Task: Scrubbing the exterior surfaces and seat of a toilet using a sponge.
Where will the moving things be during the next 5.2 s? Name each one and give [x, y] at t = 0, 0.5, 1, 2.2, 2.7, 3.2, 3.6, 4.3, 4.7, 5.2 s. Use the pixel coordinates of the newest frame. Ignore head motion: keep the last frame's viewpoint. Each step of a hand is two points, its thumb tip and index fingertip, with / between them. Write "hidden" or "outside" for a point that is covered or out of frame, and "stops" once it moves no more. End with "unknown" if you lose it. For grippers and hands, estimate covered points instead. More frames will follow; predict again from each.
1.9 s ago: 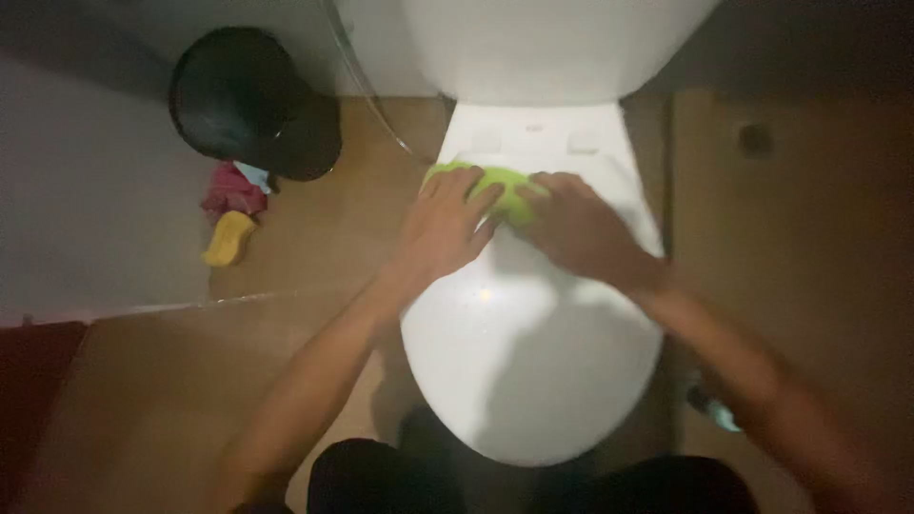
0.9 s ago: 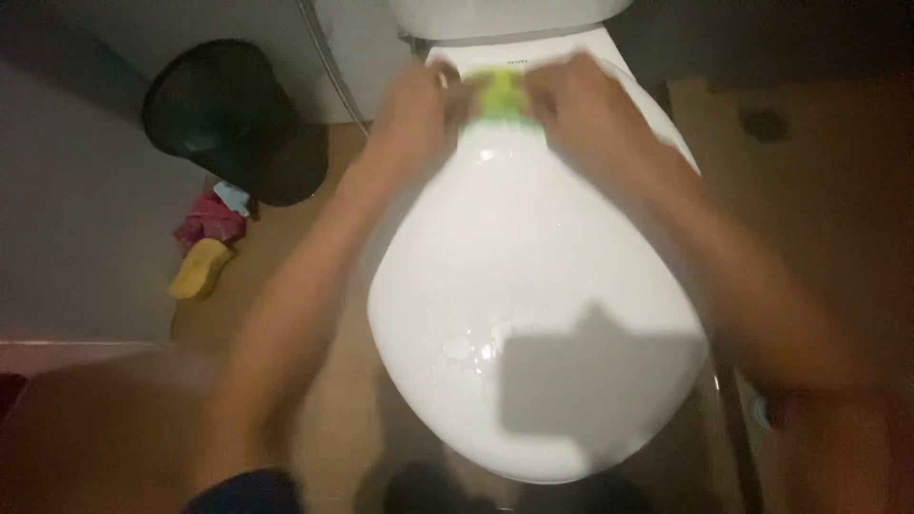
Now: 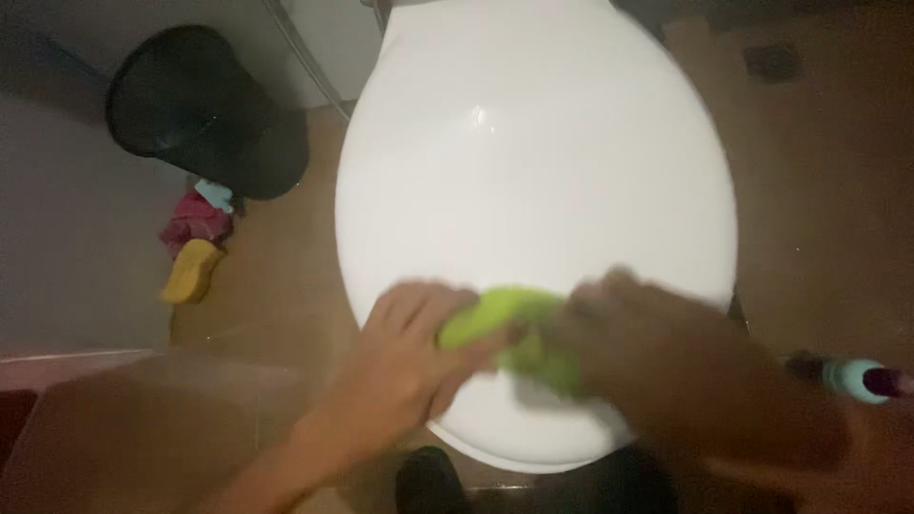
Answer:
lime green sponge: [511, 330] [543, 74] [573, 235] [585, 270] [521, 170] [464, 248] [403, 222] [406, 130] [456, 341] [440, 154]
left hand: [491, 365]/[520, 332] [524, 107]/[536, 51] [522, 276]/[558, 227] [562, 322]/[567, 314] [501, 177]/[505, 172] [382, 296]/[397, 254] [353, 255]/[373, 224] [385, 169]/[393, 140] [393, 387]/[404, 351] [409, 186]/[425, 156]
right hand: [576, 410]/[539, 347] [576, 108]/[568, 66] [633, 289]/[604, 223] unknown

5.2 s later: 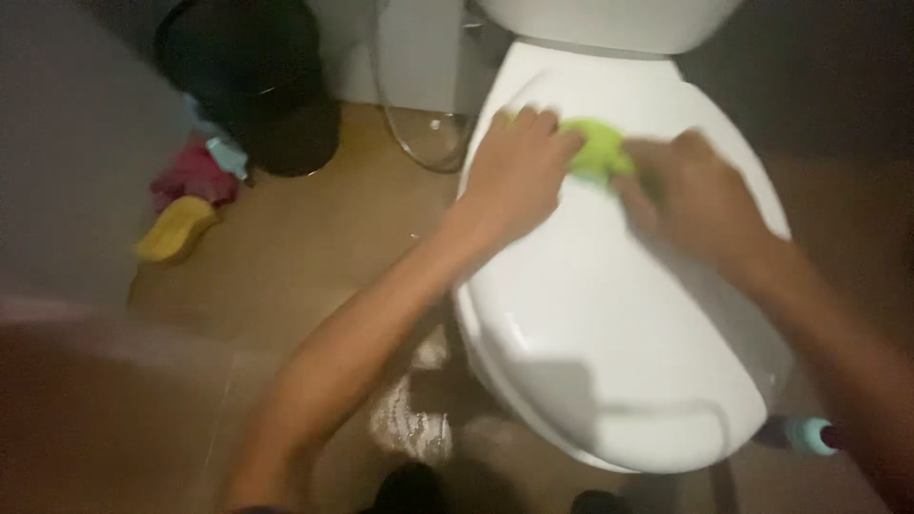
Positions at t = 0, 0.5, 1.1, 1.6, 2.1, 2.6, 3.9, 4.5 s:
lime green sponge: [590, 148] [648, 250] [708, 433] [687, 104] [682, 301] [633, 232] [645, 370] [645, 357]
left hand: [554, 169]/[579, 147] [598, 265]/[631, 237] [689, 434]/[730, 380] [644, 119]/[665, 85] [636, 315]/[669, 276] [596, 252]/[610, 217] [608, 412]/[620, 363] [626, 401]/[656, 349]
right hand: [627, 193]/[629, 157] [695, 275]/[660, 246] [732, 430]/[701, 389] [721, 132]/[720, 112] [729, 336]/[712, 292] [661, 275]/[667, 259] [678, 414]/[684, 365] [685, 403]/[671, 348]

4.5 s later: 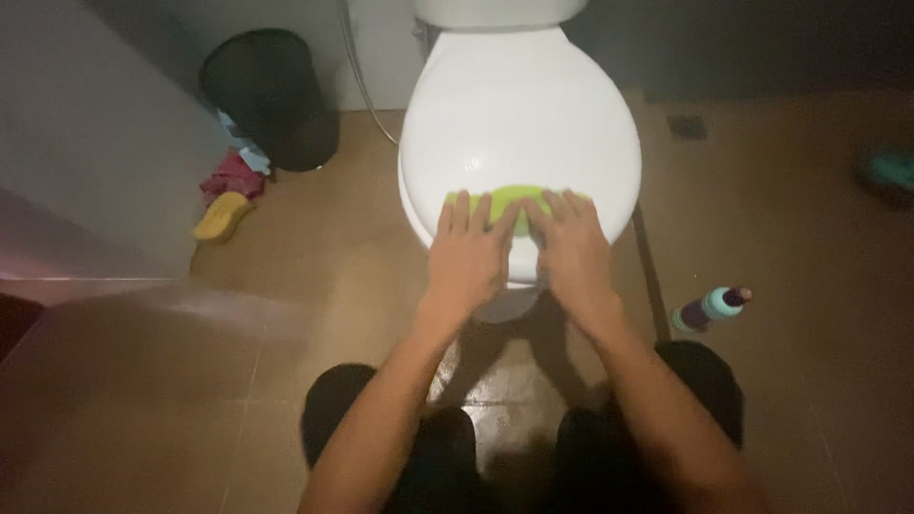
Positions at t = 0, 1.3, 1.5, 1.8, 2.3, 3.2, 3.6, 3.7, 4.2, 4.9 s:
lime green sponge: [511, 207] [499, 213] [505, 253] [466, 163] [509, 240] [552, 264] [610, 129] [607, 135] [586, 181] [579, 104]
left hand: [503, 237]/[514, 198] [469, 240]/[468, 215] [462, 283]/[467, 255] [427, 185]/[436, 158] [481, 260]/[480, 234] [520, 280]/[552, 248] [575, 131]/[598, 117] [577, 133]/[596, 122] [585, 202]/[605, 174] [587, 115]/[594, 98]
right hand: [547, 238]/[529, 200] [520, 250]/[515, 218] [538, 284]/[520, 252] [491, 190]/[488, 163] [535, 270]/[533, 244] [579, 290]/[572, 258] [619, 160]/[623, 134] [623, 159]/[625, 134] [615, 202]/[620, 175] [618, 97]/[611, 103]

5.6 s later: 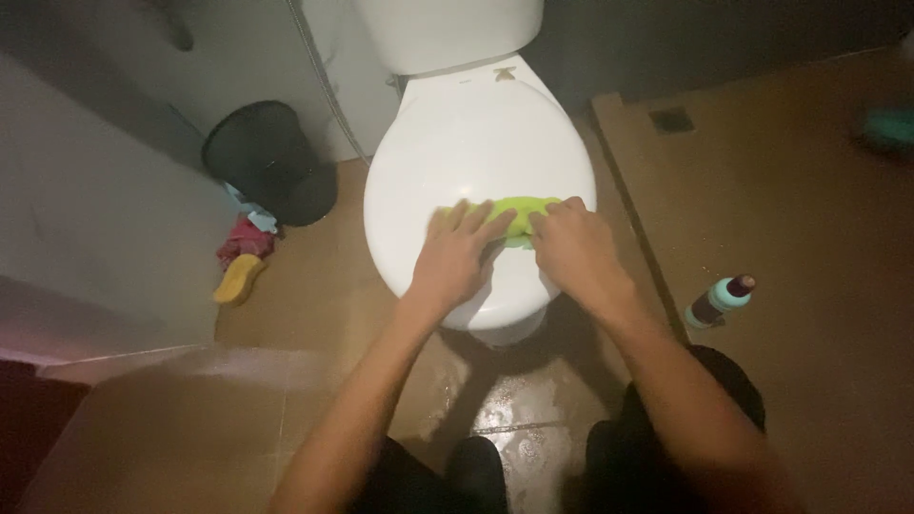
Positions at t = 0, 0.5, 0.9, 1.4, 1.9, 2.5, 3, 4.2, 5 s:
lime green sponge: [513, 217] [494, 226] [519, 209] [484, 254] [467, 193] [482, 212] [487, 249] [463, 182] [461, 186]
left hand: [497, 259]/[515, 213] [482, 263]/[486, 221] [508, 242]/[512, 205] [462, 269]/[465, 243] [441, 221]/[446, 194] [451, 239]/[459, 217] [460, 280]/[466, 248] [442, 210]/[439, 176] [432, 217]/[438, 183]
right hand: [539, 238]/[538, 223] [520, 255]/[520, 222] [542, 233]/[539, 201] [518, 267]/[508, 243] [506, 212]/[497, 180] [519, 230]/[511, 203] [515, 271]/[506, 248] [485, 202]/[475, 180] [496, 207]/[477, 185]

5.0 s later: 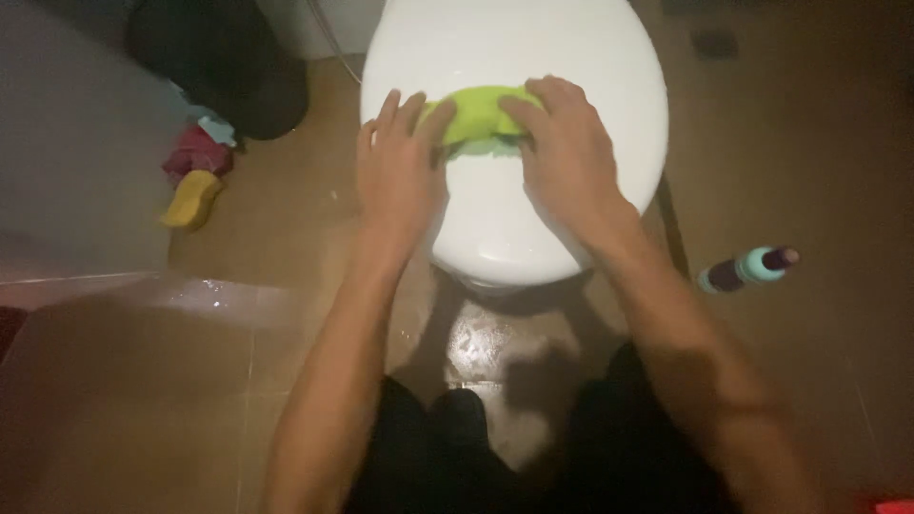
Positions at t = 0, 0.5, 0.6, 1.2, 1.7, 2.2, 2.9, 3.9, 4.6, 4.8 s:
lime green sponge: [480, 116] [501, 226] [495, 206] [423, 15] [437, 46] [466, 180] [455, 155] [496, 160] [494, 182] [493, 182]
left hand: [437, 156]/[449, 109] [452, 257]/[474, 217] [439, 238]/[467, 199] [379, 46]/[394, 10] [393, 92]/[406, 48] [424, 210]/[437, 173] [436, 182]/[450, 127] [484, 194]/[484, 147] [486, 224]/[488, 169] [486, 225]/[487, 169]
right hand: [523, 150]/[501, 117] [543, 261]/[522, 218] [535, 254]/[514, 209] [470, 24]/[451, 0] [486, 66]/[463, 42] [512, 222]/[497, 187] [474, 177]/[464, 131] [520, 195]/[520, 147] [525, 214]/[517, 164] [527, 215]/[519, 164]

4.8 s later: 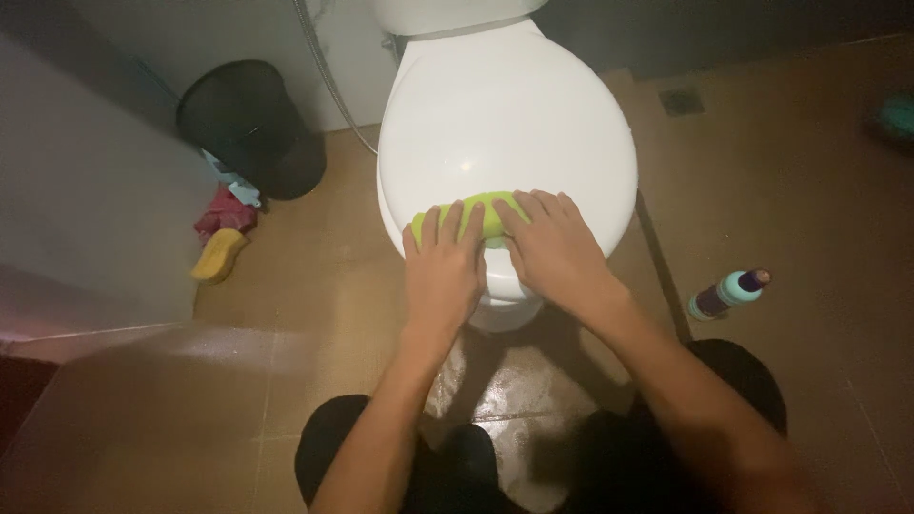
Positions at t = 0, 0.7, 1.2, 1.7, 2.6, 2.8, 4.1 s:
lime green sponge: [481, 216] [484, 216] [499, 203] [493, 88] [503, 131] [508, 146] [524, 86]
left hand: [478, 253]/[476, 205] [481, 254]/[478, 206] [479, 215]/[489, 188] [472, 103]/[482, 77] [484, 150]/[491, 123] [487, 160]/[492, 133] [504, 90]/[508, 87]
right hand: [512, 242]/[502, 200] [512, 246]/[504, 203] [527, 215]/[510, 193] [518, 91]/[506, 85] [534, 145]/[520, 134] [537, 156]/[527, 146] [555, 97]/[546, 92]

